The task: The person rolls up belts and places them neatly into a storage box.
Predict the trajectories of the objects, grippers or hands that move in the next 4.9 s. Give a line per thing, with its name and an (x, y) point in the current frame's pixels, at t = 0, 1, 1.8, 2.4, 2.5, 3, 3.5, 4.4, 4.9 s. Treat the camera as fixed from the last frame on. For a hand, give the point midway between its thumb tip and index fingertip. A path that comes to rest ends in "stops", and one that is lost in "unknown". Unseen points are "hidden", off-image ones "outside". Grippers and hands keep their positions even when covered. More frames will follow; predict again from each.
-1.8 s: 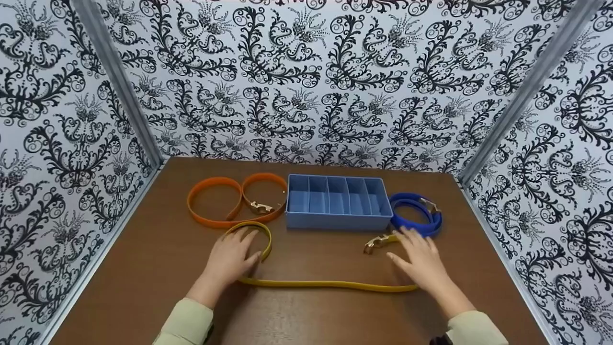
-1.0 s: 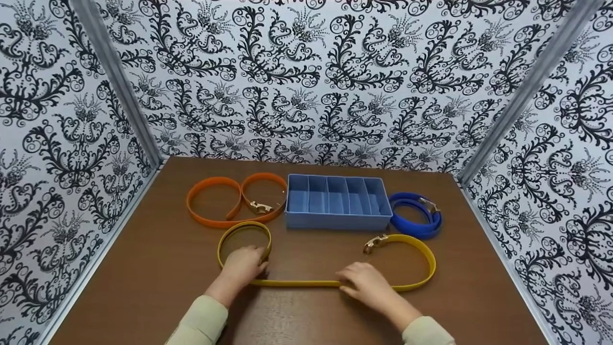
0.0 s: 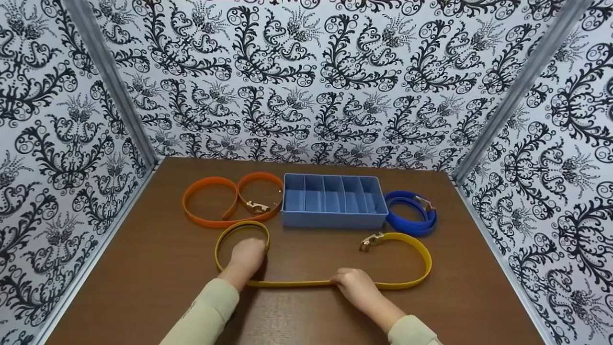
yellow belt with gold clasp: (312, 284) (325, 277) (334, 273) (336, 272) (336, 272) (336, 269) (335, 263) stops
left hand: (262, 256) (254, 261) (247, 258) (235, 254) (234, 254) (224, 253) (213, 253) (212, 251) (216, 256)
right hand: (335, 284) (366, 278) (385, 274) (391, 273) (392, 273) (397, 271) (399, 269) stops

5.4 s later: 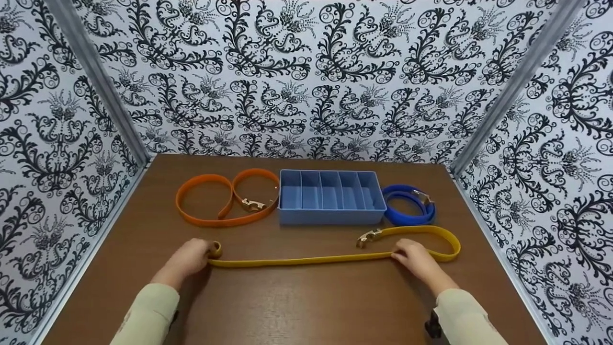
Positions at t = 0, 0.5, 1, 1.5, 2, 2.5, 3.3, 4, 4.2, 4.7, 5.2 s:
yellow belt with gold clasp: (333, 259) (333, 258) (334, 255) (337, 249) (342, 243) (344, 241) (346, 243) (351, 229) stops
left hand: (212, 259) (217, 268) (220, 268) (232, 259) (243, 249) (246, 247) (247, 249) (261, 252) (264, 253) (282, 256) (297, 260)
right hand: (393, 258) (393, 256) (395, 255) (402, 250) (410, 246) (410, 243) (376, 243) (336, 249) (331, 247) (318, 247) (314, 243)

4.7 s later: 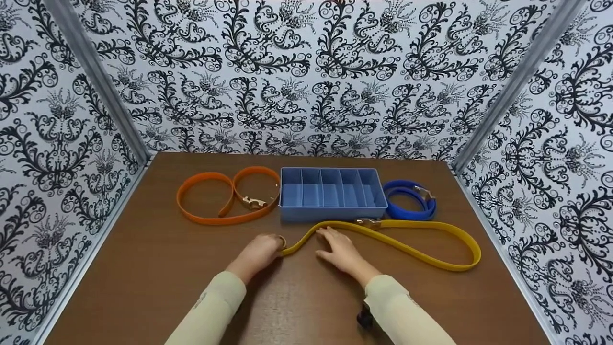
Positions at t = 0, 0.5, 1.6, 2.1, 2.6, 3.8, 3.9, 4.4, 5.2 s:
yellow belt with gold clasp: (356, 227) (356, 227) (349, 225) (348, 225) (345, 226) (340, 223) stops
left hand: (283, 254) (298, 258) (309, 260) (301, 253) (296, 247) (314, 255) stops
right hand: (319, 244) (315, 241) (306, 246) (307, 248) (316, 246) (325, 247) (325, 248) (321, 254) (315, 258)

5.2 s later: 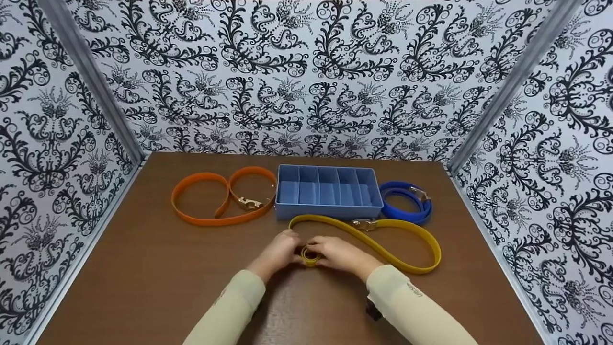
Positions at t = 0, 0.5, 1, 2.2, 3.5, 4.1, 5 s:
left hand: (307, 258) (310, 258) (299, 250) (300, 254) (299, 251) (291, 254) (295, 256)
right hand: (311, 259) (309, 263) (305, 261) (300, 262) stops

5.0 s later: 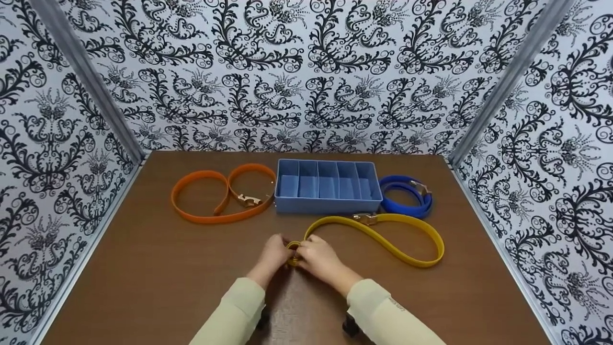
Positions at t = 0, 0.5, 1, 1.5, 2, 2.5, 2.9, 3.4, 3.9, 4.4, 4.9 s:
yellow belt with gold clasp: (345, 220) (352, 232) (350, 233) (352, 236) (352, 237) (355, 248) (302, 250) (304, 254) (302, 259) (299, 259) (298, 249)
left hand: (294, 252) (298, 253) (296, 254) (299, 249) (293, 244) (293, 241) (295, 244) (306, 247) (306, 247) (305, 245) (297, 245)
right hand: (298, 263) (304, 262) (301, 262) (301, 259) (298, 254) (298, 250) (316, 238) (315, 237) (305, 247) (306, 255) (306, 253)

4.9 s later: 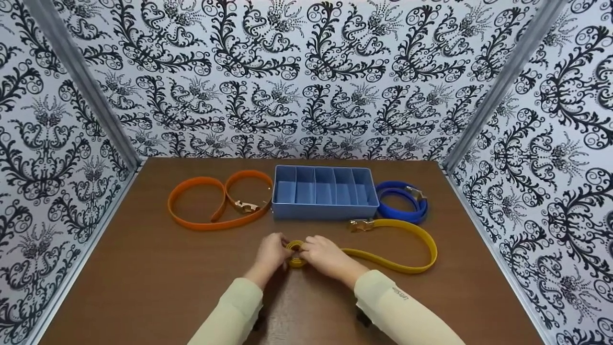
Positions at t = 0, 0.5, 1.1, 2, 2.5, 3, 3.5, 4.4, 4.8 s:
yellow belt with gold clasp: (296, 255) (296, 251) (302, 258) (299, 253) (302, 256) (302, 258) (303, 248) stops
left hand: (295, 251) (291, 249) (299, 251) (298, 249) (301, 250) (303, 250) (302, 245) stops

